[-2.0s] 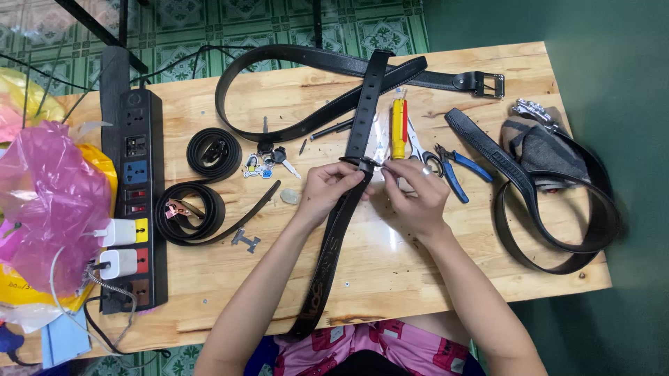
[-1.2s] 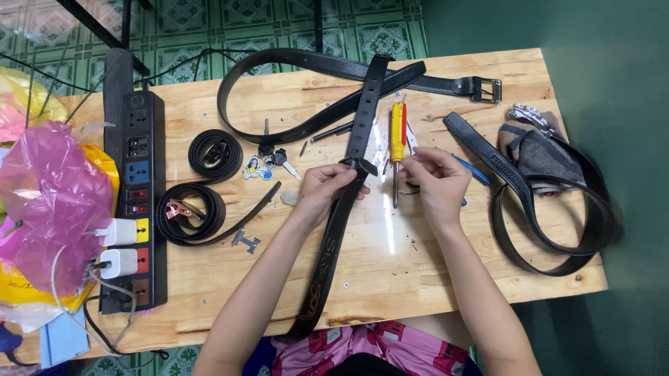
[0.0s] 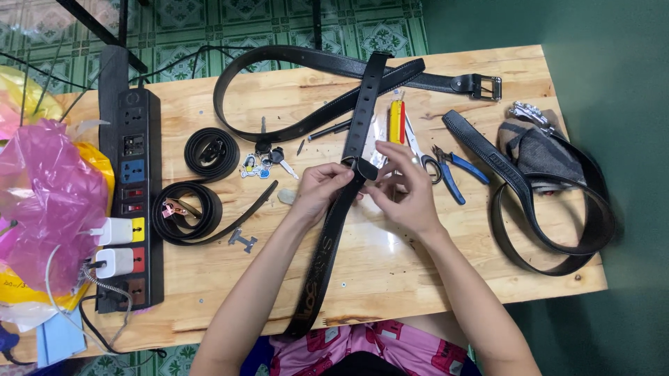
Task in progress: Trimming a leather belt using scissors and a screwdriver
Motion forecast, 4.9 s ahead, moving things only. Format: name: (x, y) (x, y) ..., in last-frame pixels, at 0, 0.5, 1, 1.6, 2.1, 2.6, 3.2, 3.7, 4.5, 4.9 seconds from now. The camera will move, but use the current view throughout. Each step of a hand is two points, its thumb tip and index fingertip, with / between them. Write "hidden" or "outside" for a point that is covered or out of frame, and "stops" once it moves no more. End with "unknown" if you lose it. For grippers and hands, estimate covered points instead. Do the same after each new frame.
black perforated leather belt strap: (328, 235) (328, 237) (330, 237) (331, 238) (330, 237) (332, 207) (333, 202) (328, 239) (321, 266) (320, 240)
metal belt buckle: (352, 163) (355, 169) (359, 169) (361, 168) (361, 170) (347, 177) (345, 176) (347, 183) (378, 159) (395, 146)
small black leather buckle tab: (366, 169) (375, 179) (378, 180) (380, 188) (378, 194) hidden hidden (356, 213) (379, 181) (392, 164)
left hand: (355, 174)/(356, 177) (365, 182)/(366, 180) (363, 186)/(368, 178) (366, 190)/(368, 180) (330, 164)/(333, 164) (415, 183)/(420, 181) (406, 182)/(423, 170) outside (360, 215)/(350, 183) (327, 154)/(316, 136)
right hand: (369, 190)/(375, 148) (361, 187)/(363, 162) (366, 186)/(368, 161) (371, 188)/(365, 184) (366, 189)/(362, 184) (349, 202)/(350, 190) (360, 206)/(352, 201) (358, 208)/(339, 201) (364, 187)/(363, 184) (388, 164)/(386, 151)

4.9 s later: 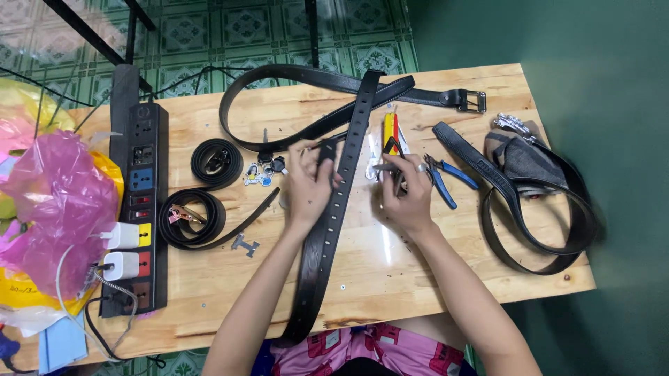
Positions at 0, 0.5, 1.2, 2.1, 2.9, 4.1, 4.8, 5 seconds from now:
metal belt buckle: (391, 153) (388, 151) (394, 150) (377, 157) (373, 158) (367, 156) (370, 169) (369, 169)
small black leather buckle tab: (389, 169) (388, 176) (391, 169) (377, 177) (371, 182) (379, 182) (372, 176) (371, 175)
left hand: (328, 161)/(318, 144) outside (346, 167)/(346, 179) (359, 171)/(364, 166) (356, 168)/(356, 168) (358, 175)/(352, 178) (361, 177)/(356, 181) (363, 176)/(354, 180)
right hand: (385, 170)/(383, 158) (379, 176)/(383, 154) (387, 173)/(402, 143) (368, 182)/(368, 154) (368, 177)/(372, 161) (370, 174)/(367, 166) (377, 173)/(372, 163) (378, 173)/(373, 161)

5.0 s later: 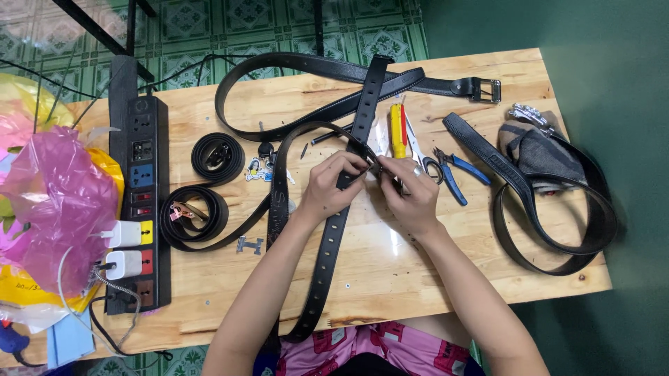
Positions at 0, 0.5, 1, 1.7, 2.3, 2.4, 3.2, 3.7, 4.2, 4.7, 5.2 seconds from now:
metal belt buckle: (374, 165) (374, 159) (379, 157) (409, 142) (394, 152) (383, 160) (377, 166) stops
small black leather buckle tab: (376, 171) (371, 167) (359, 162) (354, 148) (382, 132) stops
left hand: (368, 172)/(358, 176) (360, 165)/(352, 164) (348, 156)/(341, 156) (359, 156)/(351, 143) (374, 169)/(373, 147) (371, 169)/(372, 148) (367, 169)/(367, 157) stops
right hand: (384, 169)/(378, 157) (376, 171)/(381, 153) (388, 163)/(390, 159) (421, 149)/(428, 145) (408, 155)/(415, 148) (399, 161)/(406, 151) (386, 169)/(392, 150) (385, 171)/(391, 146) (388, 168)/(398, 143) stops

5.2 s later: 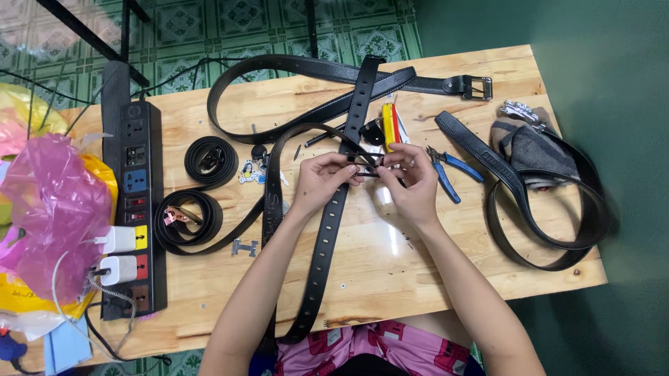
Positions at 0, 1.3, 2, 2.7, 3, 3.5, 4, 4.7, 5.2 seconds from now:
metal belt buckle: (367, 165) (369, 168) (368, 164) (366, 166) (366, 165) (366, 166) (367, 169) (363, 178) (362, 176)
left hand: (355, 168)/(357, 161) (359, 173)/(359, 169) (359, 172)/(358, 157) (356, 168)/(357, 162) (356, 167)/(357, 160) (356, 168)/(356, 161) (355, 170)/(356, 163) (355, 174)/(355, 162) (349, 178)/(347, 150)
right hand: (379, 168)/(391, 142) (382, 163)/(397, 144) (381, 169)/(391, 150) (379, 170)/(390, 151) (377, 171)/(389, 153) (376, 171)/(386, 154) (365, 180)/(379, 157) (368, 183)/(370, 183) (370, 183)/(366, 191)

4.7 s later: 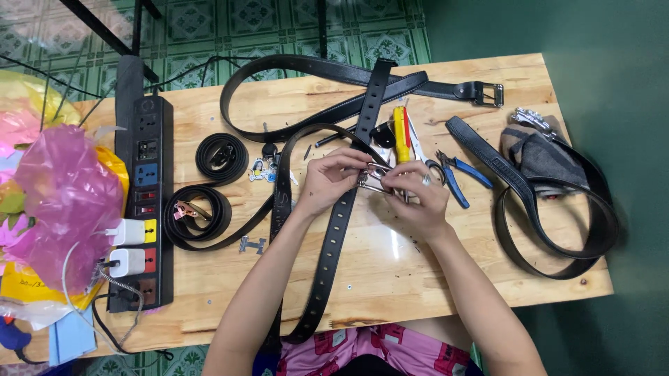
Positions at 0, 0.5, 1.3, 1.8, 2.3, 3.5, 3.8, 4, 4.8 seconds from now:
metal belt buckle: (375, 178) (374, 176) (378, 173) (376, 174) (371, 164) (378, 176) (381, 173) (411, 145) (440, 133)
left hand: (367, 173)/(368, 162) (361, 178)/(359, 149) (365, 179)/(359, 149) (364, 178)/(360, 149) (358, 167)/(353, 143) (365, 175)/(360, 150) (363, 171)/(359, 146) (358, 160)/(358, 148) (376, 170)/(370, 172)
right hand: (380, 183)/(383, 183) (383, 183)/(379, 190) (386, 178)/(378, 179) (384, 177)/(378, 181) (389, 177)/(394, 156) (368, 190)/(380, 166) (377, 188)/(384, 175) (405, 158)/(416, 152) (425, 149)/(425, 145)

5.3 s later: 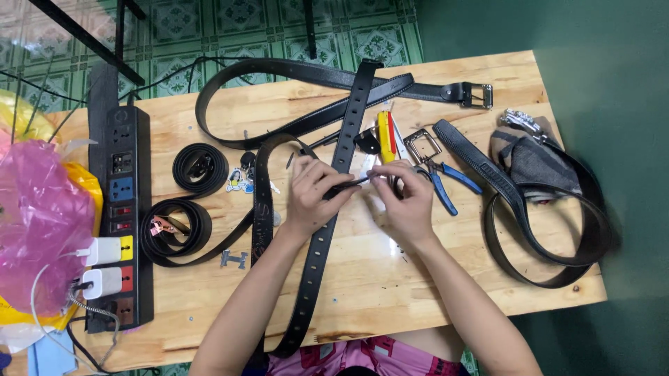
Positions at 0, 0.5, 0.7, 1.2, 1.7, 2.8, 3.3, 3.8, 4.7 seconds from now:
left hand: (353, 180)/(352, 178) (325, 180)/(335, 187) (323, 180)/(332, 185) (351, 183)/(352, 167) (346, 190)/(345, 169) (350, 182)/(343, 161) (347, 183)/(344, 164) (344, 185)/(344, 179) (352, 188)/(352, 164)
right hand: (370, 179)/(369, 168) (359, 196)/(355, 184) (351, 201)/(351, 183) (363, 191)/(367, 170) (361, 198)/(364, 180) (364, 192)/(367, 167) (359, 189)/(359, 190) (346, 208)/(350, 202) (366, 185)/(357, 189)

